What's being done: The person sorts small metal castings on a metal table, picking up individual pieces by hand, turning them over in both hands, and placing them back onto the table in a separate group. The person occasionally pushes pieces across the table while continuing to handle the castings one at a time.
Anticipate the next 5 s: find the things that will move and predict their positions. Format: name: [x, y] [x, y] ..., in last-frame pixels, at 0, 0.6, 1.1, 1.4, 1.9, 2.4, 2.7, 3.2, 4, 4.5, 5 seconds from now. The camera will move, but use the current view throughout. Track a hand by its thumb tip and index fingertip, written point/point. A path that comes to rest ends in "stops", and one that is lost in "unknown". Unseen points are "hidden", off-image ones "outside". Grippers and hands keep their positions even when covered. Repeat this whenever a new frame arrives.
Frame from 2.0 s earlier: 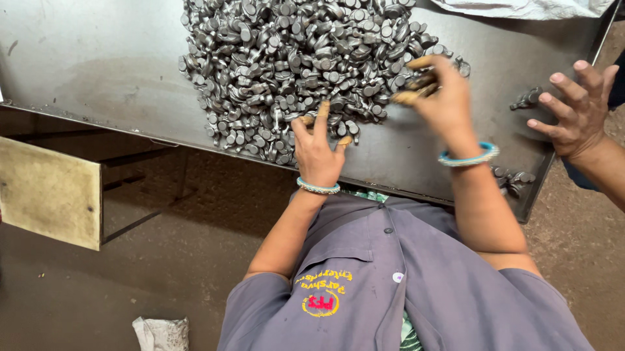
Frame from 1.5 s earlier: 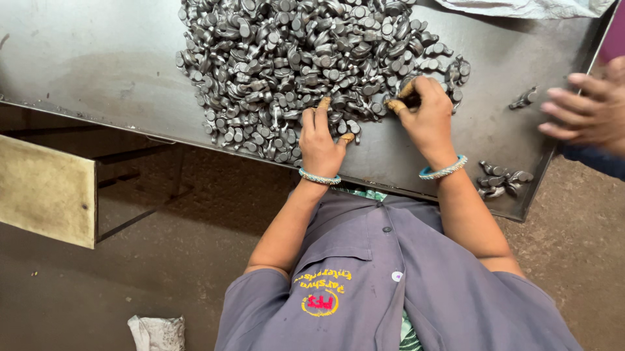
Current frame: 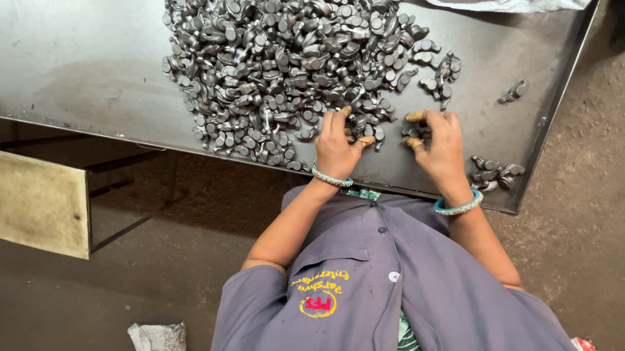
small grey metal casting: hidden hidden hidden hidden [400, 144] [396, 143] [382, 140] [398, 129] hidden hidden hidden
small grey metal casting: hidden hidden hidden hidden hidden hidden hidden hidden hidden [399, 121] [405, 136]
left hand: [369, 138]/[348, 110] [397, 148]/[391, 112] [394, 139]/[395, 126] [396, 129]/[396, 131] [405, 126]/[397, 121] [391, 93]/[391, 74] [372, 112]/[370, 95] [383, 135]/[384, 120] [372, 128]/[370, 117] [373, 124]/[369, 112] [389, 135]/[395, 130]
right hand: [411, 140]/[412, 123] [431, 133]/[436, 121] [420, 137]/[415, 128] [423, 130]/[412, 138] [409, 144]/[422, 143] [383, 146]/[399, 121] [380, 150]/[386, 129] [411, 139]/[409, 124] [418, 120]/[422, 119] [411, 127]/[415, 113] [417, 131]/[410, 128]

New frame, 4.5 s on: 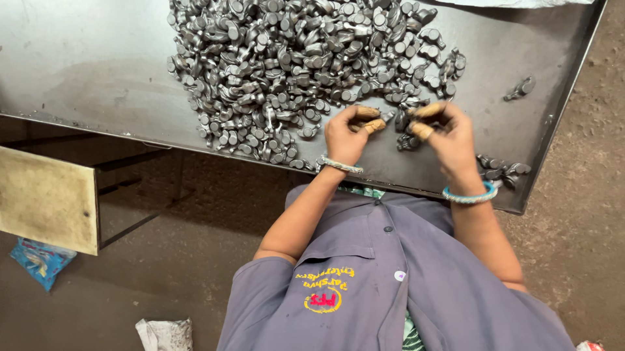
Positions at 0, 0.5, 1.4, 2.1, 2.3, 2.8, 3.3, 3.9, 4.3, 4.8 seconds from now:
small grey metal casting: [402, 120] [409, 134] hidden hidden hidden hidden hidden hidden hidden hidden
small grey metal casting: hidden hidden [408, 154] [434, 138] [422, 142] hidden hidden hidden hidden hidden
small grey metal casting: hidden hidden hidden hidden hidden [404, 114] [431, 126] hidden hidden hidden
small grey metal casting: hidden hidden hidden hidden hidden hidden [415, 103] [415, 103] [414, 107] [426, 127]
left hand: [377, 122]/[373, 111] [393, 134]/[399, 128] [403, 132]/[412, 115] [397, 141]/[403, 118] [381, 141]/[391, 121] [371, 141]/[371, 123] [378, 139]/[377, 122] [377, 140]/[375, 122] [383, 140]/[381, 121] [387, 139]/[387, 116]
right hand: [415, 125]/[419, 112] [421, 130]/[415, 126] [411, 168]/[421, 150] [444, 136]/[433, 126] [432, 140]/[421, 134] [410, 126]/[408, 100] [431, 128]/[436, 119] [439, 90]/[457, 71] [410, 116]/[426, 96] [432, 136]/[439, 118]

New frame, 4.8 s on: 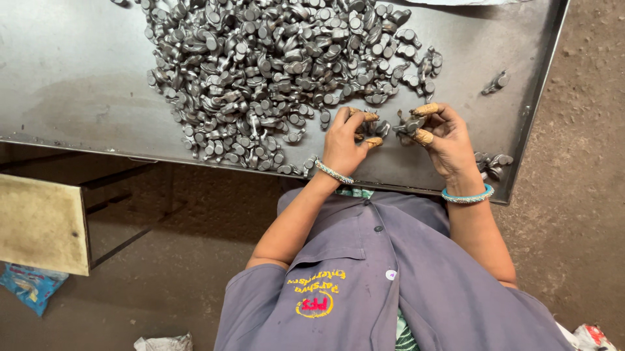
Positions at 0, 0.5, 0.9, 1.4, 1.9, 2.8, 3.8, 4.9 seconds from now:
small grey metal casting: [382, 130] [381, 132] [391, 134] [395, 146] hidden hidden hidden hidden
small grey metal casting: hidden [371, 124] [370, 122] [370, 122] [373, 117] [400, 133] hidden hidden
left hand: [373, 139]/[372, 116] [356, 138]/[355, 115] [354, 130]/[354, 108] [342, 128]/[336, 103] [337, 133]/[329, 93] [341, 131]/[332, 99] [359, 139]/[351, 109] [388, 137]/[390, 130]
right hand: [417, 133]/[422, 115] [399, 123]/[409, 97] [389, 143]/[395, 124] [405, 147]/[392, 138] [361, 133]/[377, 110] [394, 140]/[420, 121] [410, 85]/[427, 60] [411, 133]/[407, 132]

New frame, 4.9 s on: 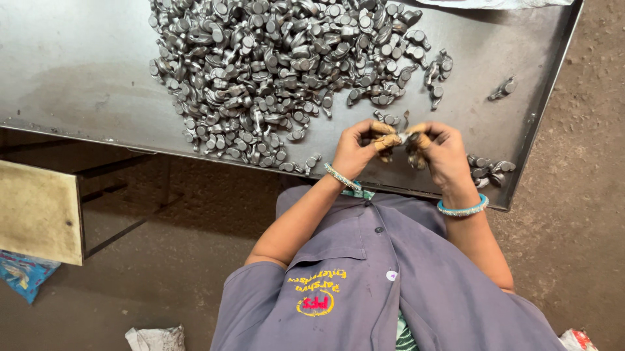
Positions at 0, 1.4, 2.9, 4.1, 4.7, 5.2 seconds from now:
small grey metal casting: hidden hidden hidden [405, 131] [405, 146] hidden
left hand: [391, 139]/[393, 131] [429, 76]/[430, 78] [383, 148]/[384, 134] [374, 139]/[365, 125] [371, 152]/[363, 137] [371, 151]/[363, 138]
right hand: [413, 135]/[409, 134] [423, 102]/[439, 87] [412, 144]/[406, 131] [401, 141]/[415, 121] [414, 145]/[415, 130] [414, 119]/[430, 106]

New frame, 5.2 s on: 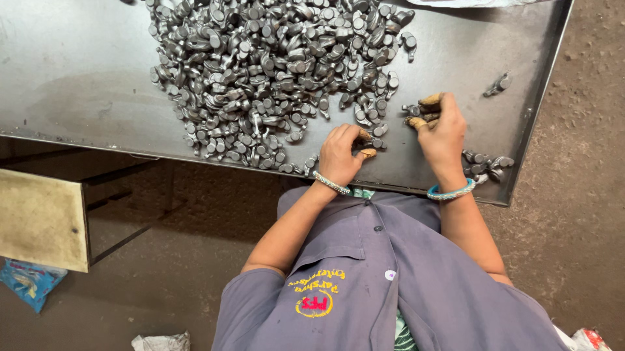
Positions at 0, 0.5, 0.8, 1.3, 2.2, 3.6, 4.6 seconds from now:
small grey metal casting: [413, 110] [412, 131] [414, 118] hidden hidden hidden hidden
left hand: [370, 151]/[362, 138] [366, 150]/[365, 139] [373, 148]/[362, 140] [379, 142]/[377, 136] [359, 123]/[357, 102] [358, 144]/[351, 133] [367, 140]/[352, 117]
right hand: [412, 119]/[428, 105] [423, 134]/[422, 124] [428, 118]/[429, 105] [398, 138]/[392, 127] [381, 149]/[380, 128] [372, 139]/[378, 114] [432, 87]/[443, 72]

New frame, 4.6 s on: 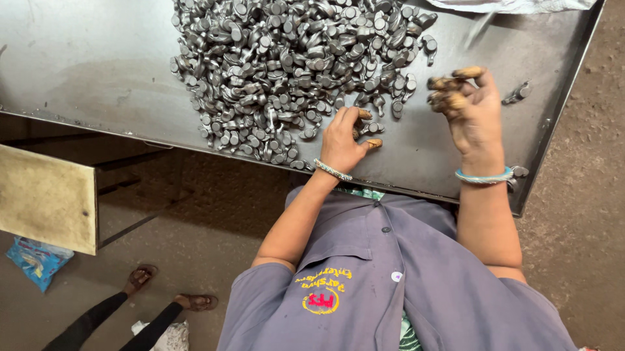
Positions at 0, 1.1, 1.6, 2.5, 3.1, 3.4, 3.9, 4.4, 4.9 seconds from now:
small grey metal casting: hidden hidden [389, 123] [404, 128] hidden hidden hidden hidden hidden
small grey metal casting: hidden hidden hidden hidden [392, 111] [402, 127] hidden hidden hidden
small grey metal casting: hidden hidden hidden hidden hidden hidden [410, 90] [427, 127] [414, 121]
left hand: [379, 142]/[365, 117] [386, 144]/[379, 122] [372, 129]/[362, 116] [371, 115]/[373, 103] [359, 108]/[371, 78] [364, 108]/[372, 82] [375, 127]/[378, 104] [378, 136]/[384, 116] [378, 141]/[386, 120]
right hand: [449, 92]/[461, 77] [428, 137]/[421, 129] [396, 134]/[395, 111] [415, 130]/[413, 114] [394, 112]/[410, 102] [418, 124]/[422, 111] [411, 104]/[409, 77] [434, 125]/[429, 115] [425, 123]/[418, 114]

